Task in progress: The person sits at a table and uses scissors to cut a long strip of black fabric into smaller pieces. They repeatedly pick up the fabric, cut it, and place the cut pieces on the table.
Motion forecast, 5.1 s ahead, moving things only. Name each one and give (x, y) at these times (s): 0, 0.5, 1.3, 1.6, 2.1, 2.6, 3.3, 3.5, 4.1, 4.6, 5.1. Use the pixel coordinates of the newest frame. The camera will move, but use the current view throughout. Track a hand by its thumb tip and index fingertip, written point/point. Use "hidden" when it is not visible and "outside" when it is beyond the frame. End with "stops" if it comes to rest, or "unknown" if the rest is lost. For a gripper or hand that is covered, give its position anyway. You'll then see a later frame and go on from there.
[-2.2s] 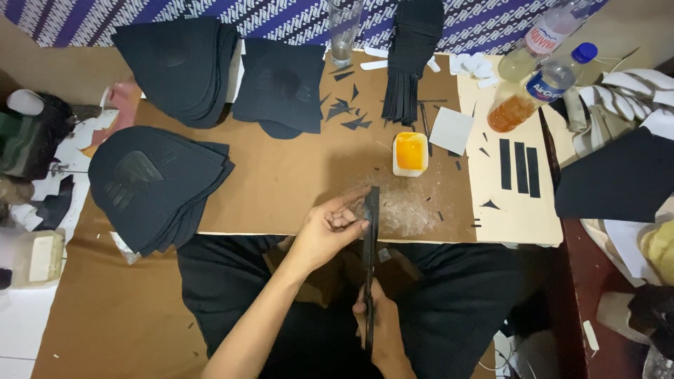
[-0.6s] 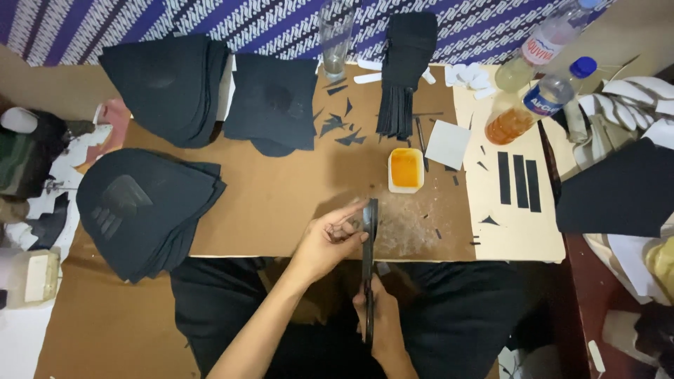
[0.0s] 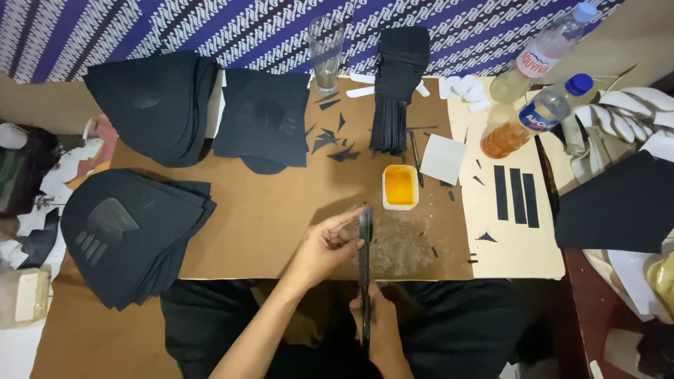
large black scissors: (365, 278) (365, 261) (438, 250) (434, 260) (427, 273) (424, 284) stops
black fabric strip: (363, 224) (361, 214) (309, 233) (325, 257) (329, 270) (326, 281) (336, 294) (336, 295) (306, 259) (369, 294) (381, 295)
left hand: (360, 243)/(366, 208) (359, 229)/(362, 196) (300, 225)/(298, 198) (308, 256)/(304, 217) (300, 269)/(297, 230) (306, 270)/(297, 230) (304, 257)/(292, 234) (301, 257)/(290, 235) (295, 251)/(284, 224) (316, 300)/(311, 274) (309, 299)/(305, 280)
right hand: (349, 292)/(355, 303) (350, 276)/(352, 285) (427, 265)/(453, 259) (430, 269)/(452, 253) (431, 267)/(461, 267) (344, 324)/(359, 308) (372, 337)/(389, 322) (371, 339)/(393, 326) (405, 327)/(398, 327) (407, 301)/(411, 280) (374, 309)/(429, 261)

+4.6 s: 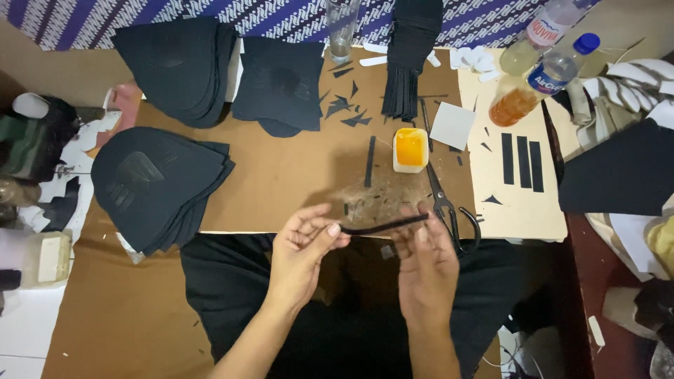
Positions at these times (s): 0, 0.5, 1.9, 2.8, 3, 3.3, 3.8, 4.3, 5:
large black scissors: (442, 202) (442, 202) (436, 248) (374, 253) (376, 250) (378, 247) (380, 245) (380, 244) (384, 254)
black fabric strip: (384, 226) (396, 222) (341, 206) (342, 197) (343, 196) (344, 195) (339, 190) (321, 178) (344, 187)
left hand: (335, 229)/(330, 209) (328, 234)/(324, 218) (344, 208)/(348, 216) (344, 202)/(337, 213) (346, 200)/(338, 211) (348, 199)/(341, 209) (350, 194)/(345, 205) (324, 184)/(324, 180) (357, 187)/(349, 185)
right hand: (419, 233)/(423, 216) (389, 235)/(442, 189) (412, 272)/(425, 262) (366, 270)/(372, 281) (374, 264)/(376, 279) (372, 269)/(378, 275) (376, 262)/(375, 266) (370, 266)/(380, 257) (372, 285)/(394, 276)

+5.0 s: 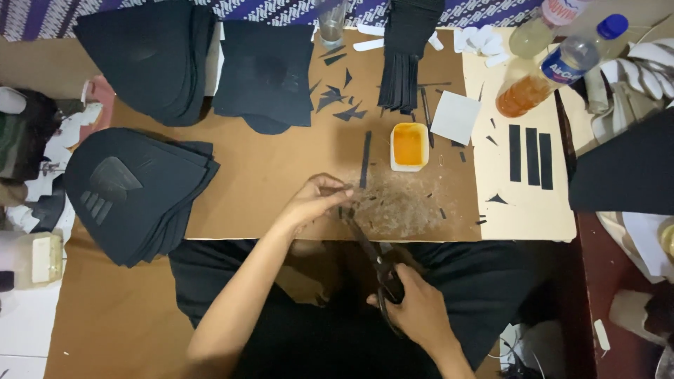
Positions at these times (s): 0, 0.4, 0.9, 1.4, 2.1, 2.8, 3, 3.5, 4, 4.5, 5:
large black scissors: (380, 265) (379, 265) (380, 276) (389, 276) (388, 269) (379, 277) (380, 278) (381, 274) (386, 271) (390, 270) (399, 267)
black fabric strip: (337, 191) (341, 198) (334, 187) (320, 184) (338, 206) (350, 206) (353, 209) (363, 210) (370, 207) (373, 205) (330, 193)
left hand: (351, 191)/(342, 188) (356, 207)/(351, 194) (346, 194)/(335, 180) (320, 191)/(333, 167) (329, 209)/(347, 192) (340, 206)/(349, 192) (348, 210)/(354, 210) (359, 211)/(365, 213) (368, 211)/(370, 216) (372, 207)/(375, 211) (333, 187)/(336, 193)
right hand: (367, 297)/(391, 285) (367, 296)/(395, 282) (369, 307)/(390, 296) (377, 307)/(392, 300) (380, 295)/(377, 286) (371, 305)/(371, 303) (372, 304)/(369, 303) (370, 298)/(371, 300) (380, 294)/(379, 300) (384, 293)/(385, 298) (390, 287)/(392, 287)

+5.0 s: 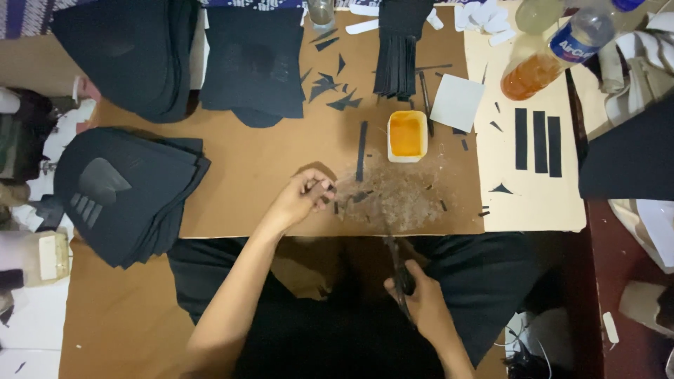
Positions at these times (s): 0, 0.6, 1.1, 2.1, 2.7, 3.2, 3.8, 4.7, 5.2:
large black scissors: (397, 263) (406, 233) (409, 216) (379, 270) (377, 261) (408, 241) (454, 195) (442, 188) (442, 188)
black fabric strip: (324, 187) (358, 254) (350, 235) (354, 215) (348, 205) (304, 215) (314, 229) (341, 237) (356, 230)
left hand: (327, 182)/(330, 188) (354, 254)/(357, 258) (342, 242)/(348, 237) (348, 216)/(349, 223) (344, 207)/(345, 214) (285, 193)/(313, 211) (300, 228)/(324, 218) (338, 233)/(338, 229) (277, 116)/(268, 108)
right hand: (388, 284)/(390, 283) (367, 260)/(379, 249) (373, 226)/(394, 231) (376, 290)/(378, 298) (374, 282)/(381, 288) (398, 263)/(402, 250) (443, 218)/(475, 208) (352, 240)/(357, 229) (368, 241)/(373, 222)

